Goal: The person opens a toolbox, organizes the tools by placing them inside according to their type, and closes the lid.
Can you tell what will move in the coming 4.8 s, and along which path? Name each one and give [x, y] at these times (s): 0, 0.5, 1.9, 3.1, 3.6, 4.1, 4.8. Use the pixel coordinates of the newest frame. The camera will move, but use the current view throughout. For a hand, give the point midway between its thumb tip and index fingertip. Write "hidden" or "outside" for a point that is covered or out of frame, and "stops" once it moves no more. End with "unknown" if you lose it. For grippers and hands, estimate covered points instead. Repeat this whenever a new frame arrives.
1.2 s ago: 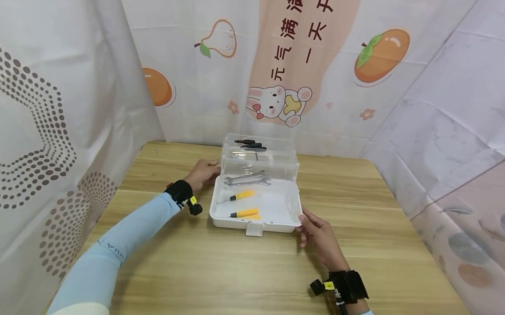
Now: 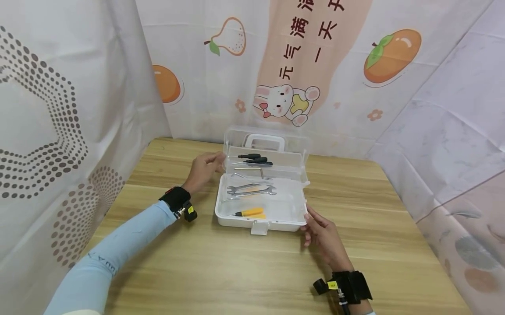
left hand: [228, 155] [230, 155] [225, 165] [222, 186] [221, 195] [224, 197] [233, 204]
right hand: [311, 212] [311, 212] [312, 213] [311, 216] [313, 215] [312, 216] [301, 229]

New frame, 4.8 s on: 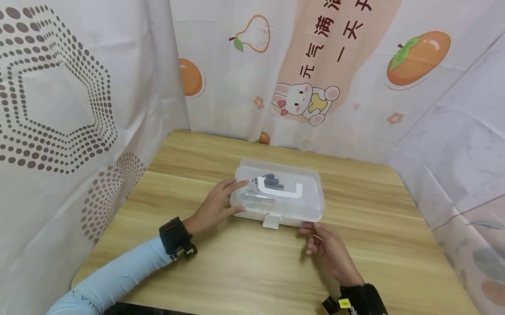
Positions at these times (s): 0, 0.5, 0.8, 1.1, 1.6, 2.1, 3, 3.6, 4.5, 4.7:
right hand: [314, 226] [287, 229] [288, 231] [288, 222] [287, 215] [284, 224] [308, 226] [322, 216] [312, 210] [312, 210]

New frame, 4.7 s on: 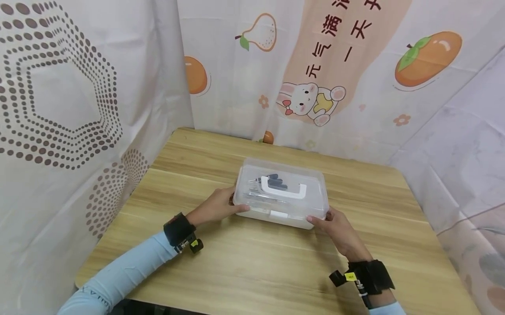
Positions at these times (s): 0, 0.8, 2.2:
white plastic toolbox with clear lid: [281, 192] [304, 186] [343, 171]
left hand: [253, 199] [278, 194] [318, 178]
right hand: [316, 211] [340, 206] [381, 187]

